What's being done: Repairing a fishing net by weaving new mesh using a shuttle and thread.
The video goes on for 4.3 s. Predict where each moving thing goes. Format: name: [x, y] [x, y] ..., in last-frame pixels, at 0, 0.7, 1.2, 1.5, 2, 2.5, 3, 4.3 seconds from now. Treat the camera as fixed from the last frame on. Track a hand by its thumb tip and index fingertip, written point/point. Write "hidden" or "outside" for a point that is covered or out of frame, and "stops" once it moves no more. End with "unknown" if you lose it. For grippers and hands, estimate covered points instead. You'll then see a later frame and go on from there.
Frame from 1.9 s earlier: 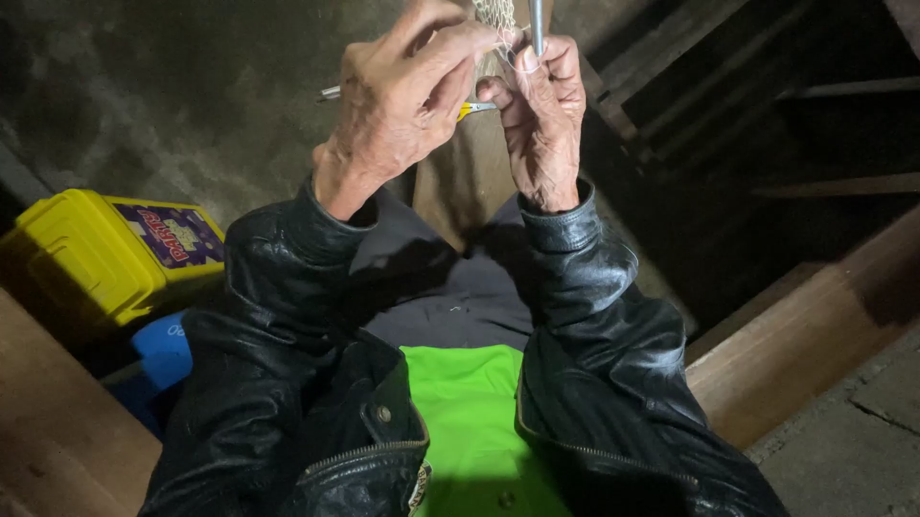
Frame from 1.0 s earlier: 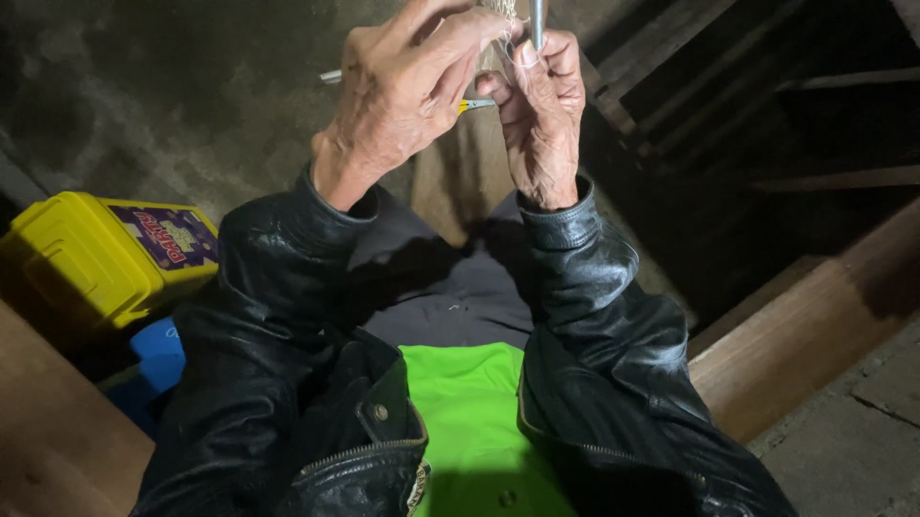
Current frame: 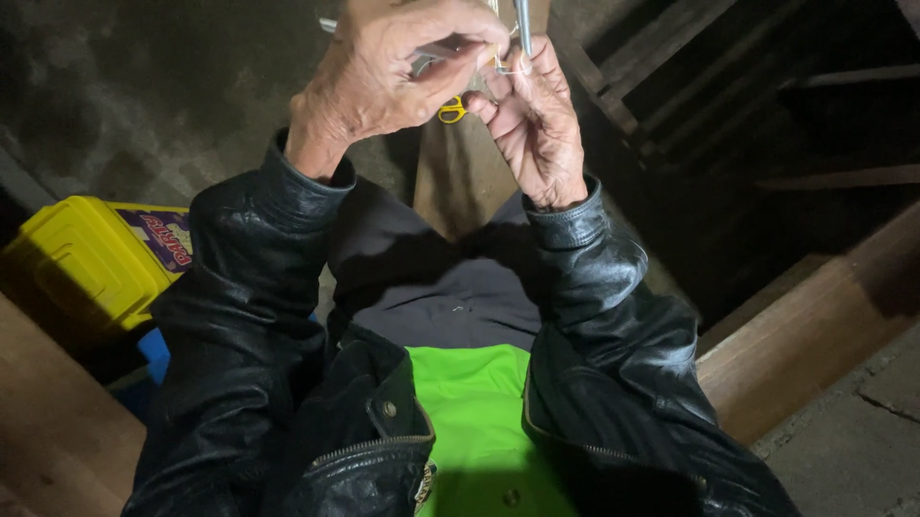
white-threaded netting shuttle: [428, 50] [397, 7] [398, 10] [385, 9] [402, 3] [513, 103] hidden hidden
left hand: [486, 34]/[498, 47] [528, 45]/[562, 36] [556, 80]/[549, 65] [539, 60]/[542, 75] [535, 73]/[530, 69] [586, 245]/[613, 234] [469, 152]/[490, 176] [506, 62]/[483, 38]
right hand: [517, 65]/[517, 66] [519, 77]/[512, 54] [521, 63]/[504, 45] [513, 117]/[524, 54] [502, 125]/[513, 54] [512, 37]/[496, 32] [535, 38]/[534, 31] [509, 51]/[518, 55]

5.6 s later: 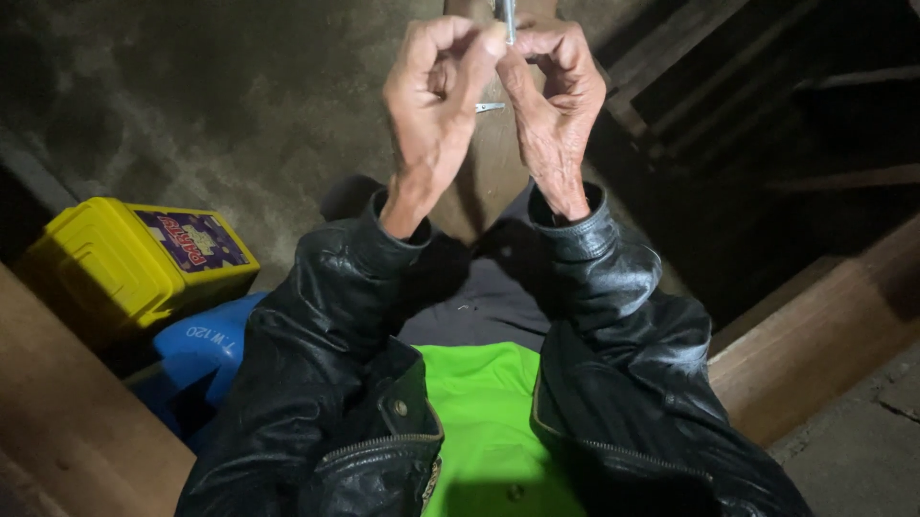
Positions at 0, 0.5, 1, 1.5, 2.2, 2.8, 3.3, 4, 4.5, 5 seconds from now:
cream fishing net with sinkers: [499, 9] [499, 10] [496, 18] [497, 22] [509, 22] [504, 25] [512, 29] [509, 37] [497, 29] [500, 36]
left hand: [496, 48]/[479, 41] [488, 42]/[493, 11] [469, 37]/[471, 37] [477, 58]/[470, 73] [473, 82]/[479, 87] [477, 98]/[490, 106] [496, 128]/[506, 127] [485, 128]/[495, 137] [479, 128]/[490, 137] [404, 112]/[428, 115]
right hand: [501, 49]/[512, 54] [493, 45]/[515, 52] [492, 56]/[513, 55] [494, 59]/[512, 60] [512, 50]/[524, 45] [519, 58]/[533, 47] [520, 65]/[541, 53] [520, 74]/[541, 62] [512, 75]/[538, 65] [510, 66]/[537, 67]

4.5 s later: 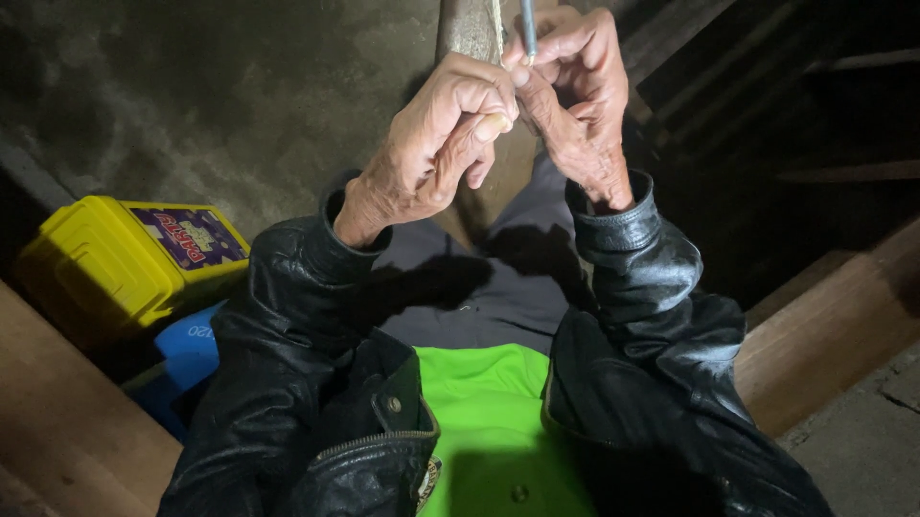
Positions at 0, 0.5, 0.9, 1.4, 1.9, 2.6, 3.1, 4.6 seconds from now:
white-threaded netting shuttle: hidden [437, 189] [373, 224] [457, 169] [493, 154] [524, 155] [512, 182] [473, 290]
cream fishing net with sinkers: [497, 20] [500, 26] [507, 18] outside outside outside outside outside
left hand: [479, 129]/[491, 136] [400, 112]/[425, 113] [211, 347]/[293, 303] [407, 134]/[451, 119] [467, 189]/[525, 108] [507, 182]/[545, 114] [468, 201]/[549, 126] [545, 279]/[571, 268]
right hand: [513, 69]/[540, 58] [511, 59]/[540, 59] [516, 53]/[542, 54] [539, 52]/[566, 52] [543, 55]/[570, 64] [551, 52]/[577, 53] [573, 35]/[593, 39] [553, 51]/[577, 59]

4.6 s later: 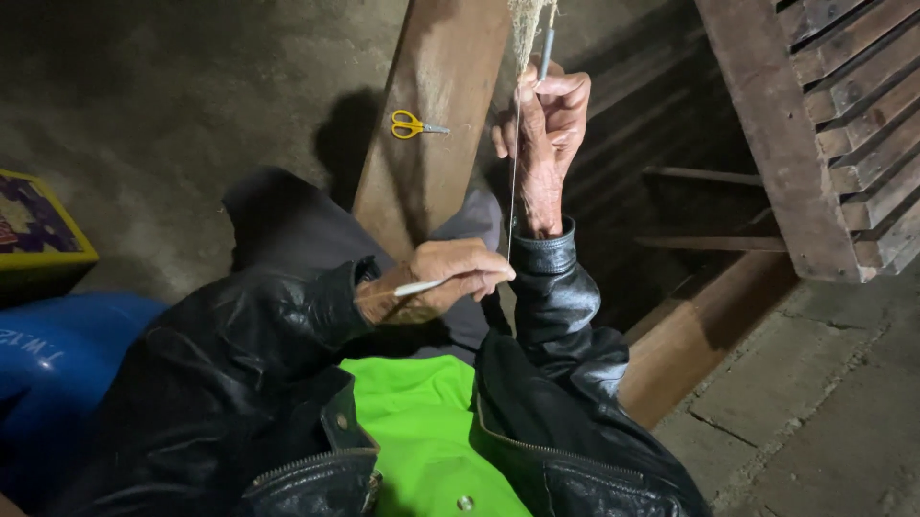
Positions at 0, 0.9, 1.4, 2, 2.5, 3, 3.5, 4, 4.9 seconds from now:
white-threaded netting shuttle: [423, 286] [389, 175] [369, 9] [356, 19] [357, 5] [397, 22] [416, 28] [409, 26] [385, 65]
cream fishing net with sinkers: [528, 26] [512, 35] outside outside outside [532, 25] [531, 33] [515, 37] [520, 46]
left hand: [493, 280]/[516, 273] [445, 153]/[480, 164] outside outside outside [456, 68]/[450, 89] [460, 24]/[466, 0] [458, 24]/outside [380, 19]/[393, 4]
right hand: [528, 86]/[542, 99] [530, 95]/[524, 99] [531, 45]/[510, 68] outside [565, 8]/outside [585, 70]/[602, 33] [580, 73]/[584, 38] [557, 67]/[547, 58] [554, 78]/[548, 70]

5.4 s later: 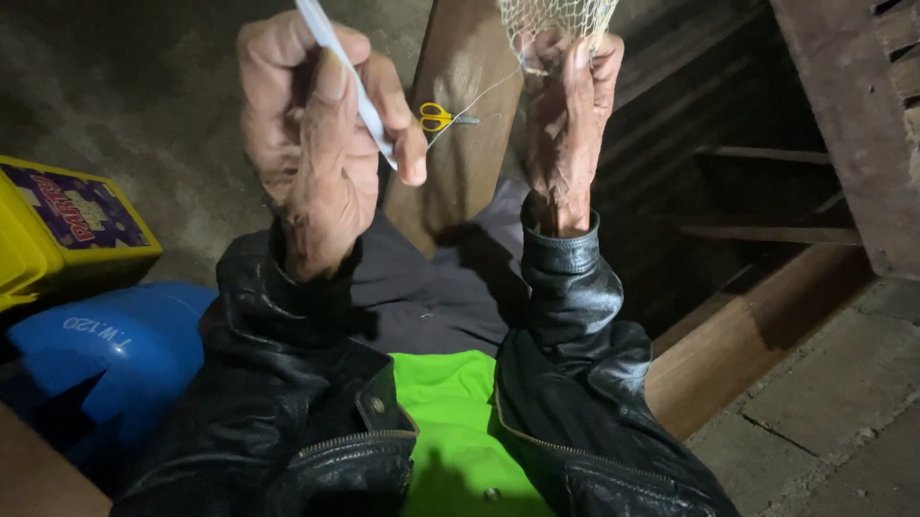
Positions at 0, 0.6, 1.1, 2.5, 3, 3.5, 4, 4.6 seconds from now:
white-threaded netting shuttle: [342, 65] [205, 105] [188, 156] outside [155, 7] [530, 82] [490, 73] [485, 82]
cream fishing net with sinkers: [558, 20] [558, 12] [566, 12] [562, 19] [567, 16] [563, 20] [547, 25] [537, 31]
left hand: [333, 71]/[348, 50] [214, 115]/[216, 89] [189, 166]/[160, 131] outside outside [493, 98]/[517, 70] [462, 80]/[481, 68] [458, 85]/[471, 84]
right hand: [583, 48]/[572, 68] [560, 59]/[573, 62] [559, 80]/[580, 68] [577, 75]/[585, 83] [582, 69]/[587, 80] [582, 73]/[586, 80] [574, 77]/[575, 77] [565, 76]/[564, 77]

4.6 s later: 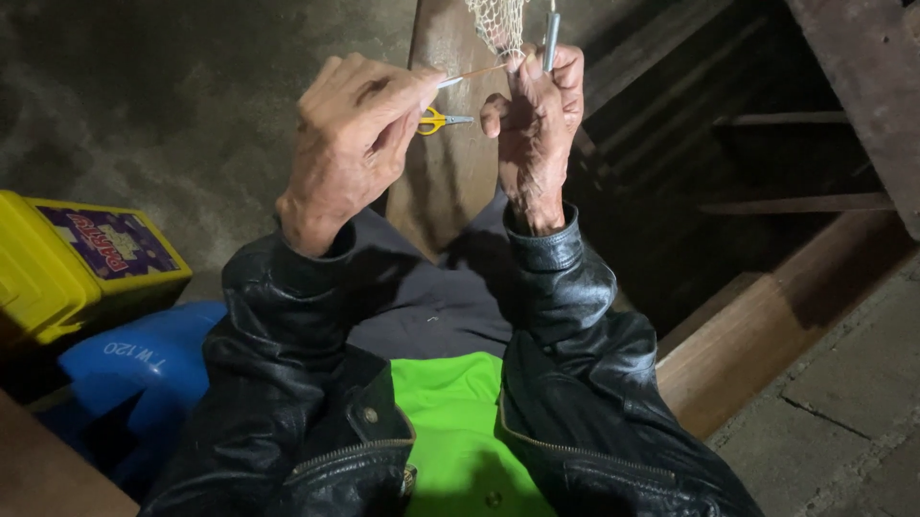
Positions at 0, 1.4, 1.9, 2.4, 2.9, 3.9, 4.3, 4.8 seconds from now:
white-threaded netting shuttle: [448, 82] [487, 62] [527, 67] [527, 80] [385, 141] [461, 202] [477, 220] [488, 244]
cream fishing net with sinkers: [499, 23] [499, 19] outside outside [480, 8] [487, 39] [499, 43] [509, 51]
left hand: [422, 89]/[435, 86] [479, 67]/[484, 47] [506, 56]/[522, 20] [521, 76]/[541, 62] [356, 85]/[386, 92] [509, 184]/[508, 178] [517, 208]/[520, 202] [514, 229]/[523, 219]
right hand: [533, 65]/[534, 66] [534, 73]/[533, 77] [521, 79]/[529, 70] [508, 89]/[522, 86] [502, 60]/[517, 69] [512, 72]/[522, 76] [522, 73]/[528, 82] [528, 78]/[535, 85]

